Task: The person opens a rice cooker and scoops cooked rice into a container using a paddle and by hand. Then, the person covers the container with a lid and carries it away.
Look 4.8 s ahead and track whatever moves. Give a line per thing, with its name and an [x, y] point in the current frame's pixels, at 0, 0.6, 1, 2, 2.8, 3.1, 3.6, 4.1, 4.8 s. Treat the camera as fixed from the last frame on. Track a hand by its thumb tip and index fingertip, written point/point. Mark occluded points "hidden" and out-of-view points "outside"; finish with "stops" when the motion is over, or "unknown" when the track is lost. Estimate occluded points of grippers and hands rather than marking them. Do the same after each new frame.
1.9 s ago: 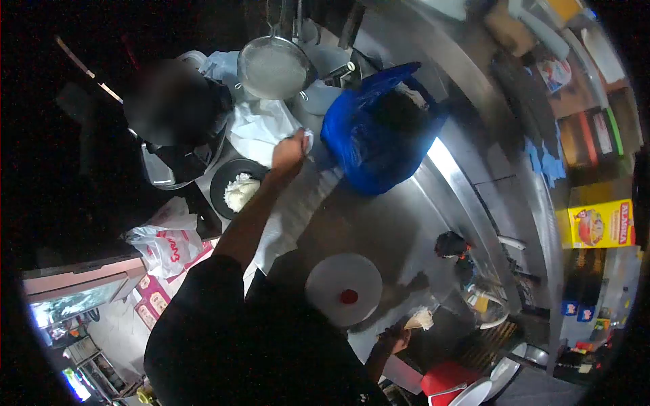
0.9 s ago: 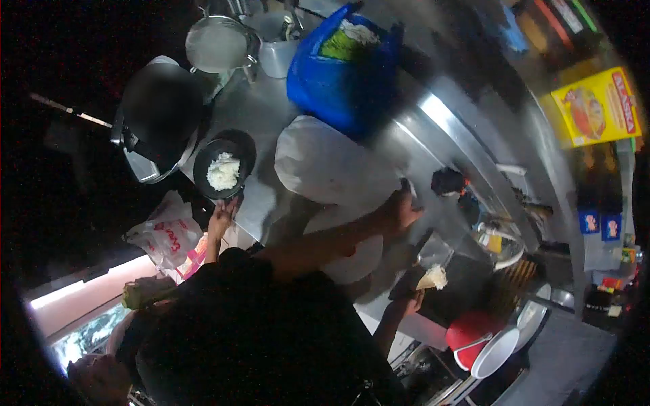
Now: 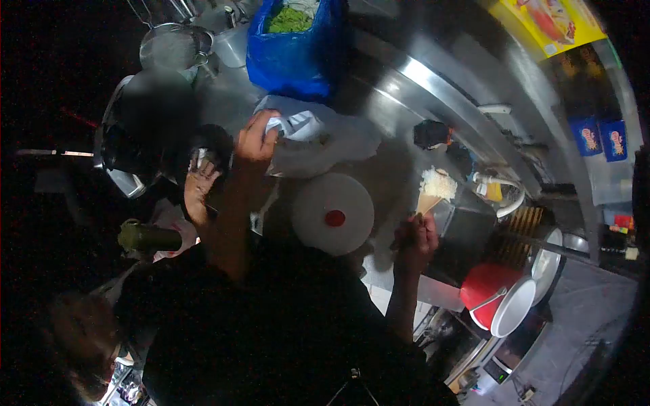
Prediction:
white plastic bag: [310, 140] [305, 138] [299, 132] [312, 101] [285, 116] stops
beige rice paddle: [429, 200] [377, 165] [418, 198] [435, 219] [462, 247] [446, 277] [456, 299] [469, 286] [467, 290]
left hand: [280, 130]/[274, 117] [268, 105]/[273, 119] [295, 123]/[293, 130] [292, 88]/[277, 81] [276, 314]/[280, 319] [286, 336]/[292, 333] [307, 351]/[306, 348] [323, 332]/[323, 328] [321, 338]/[320, 333]
right hand: [417, 220]/[413, 219] [373, 201]/[370, 180] [409, 224]/[404, 215] [424, 241]/[419, 238] [453, 260]/[451, 258] [440, 284]/[436, 284] [451, 303]/[449, 300] [464, 293]/[461, 287] [460, 297]/[458, 291]

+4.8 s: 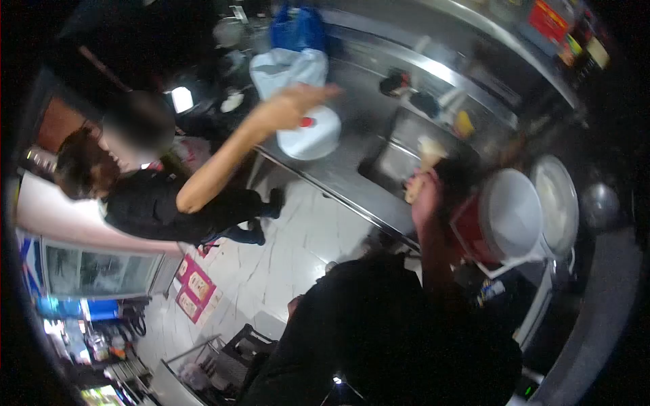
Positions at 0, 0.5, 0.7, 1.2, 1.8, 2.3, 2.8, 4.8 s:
beige rice paddle: [427, 164] [423, 171] [420, 169] [415, 161] [412, 154] [407, 146] [395, 142] [418, 151]
left hand: [301, 297]/[302, 295] [297, 298]/[297, 294] [298, 297]/[297, 291] [302, 287]/[302, 281] [303, 293]/[305, 290] [308, 296]/[301, 287] [287, 269]/[286, 265] [307, 236]/[310, 232]
right hand: [421, 173]/[419, 169] [417, 179]/[414, 176] [415, 178]/[412, 174] [411, 173]/[408, 167] [407, 165]/[405, 155] [401, 159]/[397, 149] [390, 152]/[389, 145] [416, 161]/[413, 155]

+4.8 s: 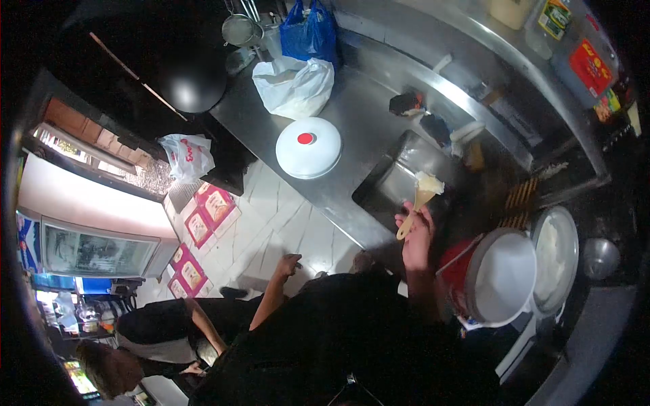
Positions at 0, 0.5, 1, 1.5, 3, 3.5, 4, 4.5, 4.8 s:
beige rice paddle: [420, 199] [407, 176] [312, 92] [294, 73] [546, 277] [540, 308] [550, 276] [550, 243] [548, 236]
left hand: [297, 257]/[301, 253] [287, 123]/[282, 118] [310, 104]/[307, 82] [286, 135]/[284, 115] [456, 220]/[458, 214] [480, 208]/[480, 209] [561, 240]/[563, 231] [540, 208]/[542, 194] [543, 213]/[547, 200]
right hand: [416, 211]/[415, 201] [403, 190]/[403, 180] [305, 106]/[312, 102] [292, 92]/[296, 73] [533, 290]/[531, 286] [531, 311]/[530, 308] [548, 283]/[548, 283] [550, 252]/[549, 250] [553, 239]/[551, 238]

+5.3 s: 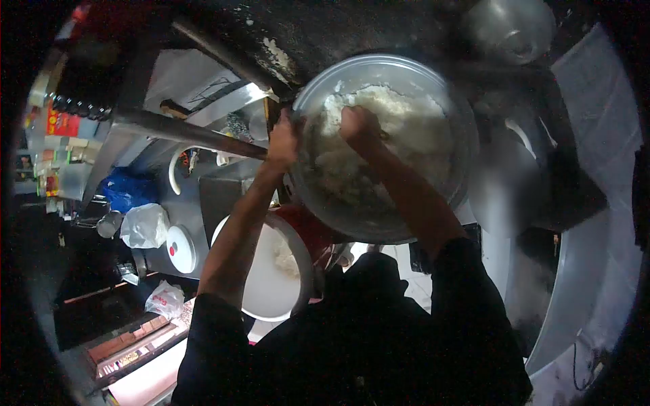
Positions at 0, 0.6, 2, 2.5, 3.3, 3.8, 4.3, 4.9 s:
beige rice paddle: [343, 118] [339, 128] [332, 163] [320, 148] [311, 168] [341, 175] [344, 190] [252, 286]
left hand: [299, 131]/[298, 119] [270, 128]/[282, 128] [285, 171]/[279, 165] [277, 173]/[273, 161] [232, 247]/[208, 235] [294, 195]/[290, 189] [292, 195]/[288, 181] [172, 251]/[177, 244]
right hand: [347, 122]/[350, 119] [339, 124]/[340, 121] [345, 165]/[347, 163] [310, 157]/[326, 150] [331, 181]/[330, 175] [355, 187]/[354, 183] [351, 203]/[351, 202] [278, 276]/[252, 262]

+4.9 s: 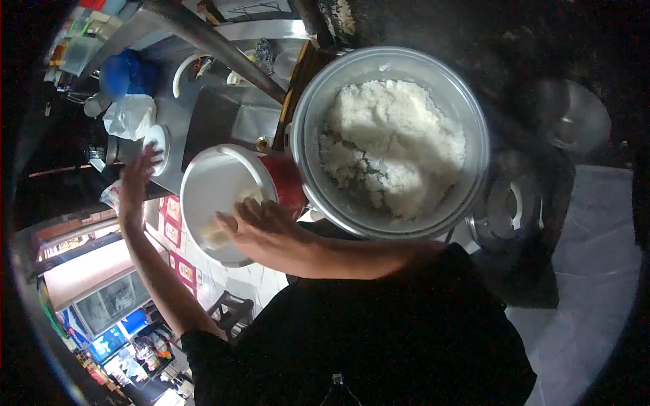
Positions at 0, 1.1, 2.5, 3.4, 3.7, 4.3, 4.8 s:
beige rice paddle: [219, 231] [362, 107] [364, 118] [435, 163] [423, 169] [421, 166] [416, 169]
left hand: [148, 159]/[156, 152] [300, 101]/[304, 98] [205, 209]/[192, 196] [324, 220]/[333, 204] [364, 240]/[376, 225] [363, 243]/[361, 230] [363, 240]/[360, 234]
right hand: [249, 230]/[229, 207] [372, 112]/[373, 110] [391, 132]/[390, 124] [455, 177]/[451, 165] [443, 177]/[437, 164] [430, 169]/[429, 161] [405, 200]/[406, 176]

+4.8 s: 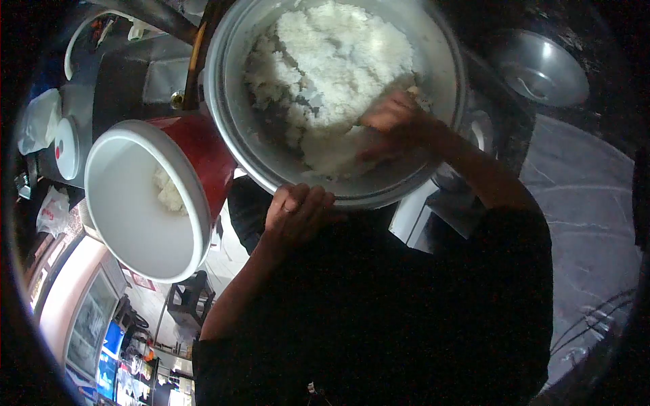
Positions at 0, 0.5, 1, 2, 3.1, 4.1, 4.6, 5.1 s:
beige rice paddle: [381, 114] [365, 131] [369, 115] [121, 202] [129, 245] [402, 110] [400, 98] [388, 99]
left hand: [323, 209]/[318, 203] [317, 215]/[319, 199] [318, 211]/[325, 199] [320, 211]/[327, 198] [308, 208]/[315, 197] [357, 217]/[350, 192] [346, 210]/[342, 197] [349, 217]/[342, 200]
right hand: [368, 152]/[368, 123] [358, 155]/[361, 137] [366, 158]/[365, 119] [169, 200]/[156, 182] [141, 238]/[144, 215] [411, 120]/[399, 112] [368, 165]/[380, 136] [369, 158]/[369, 125]

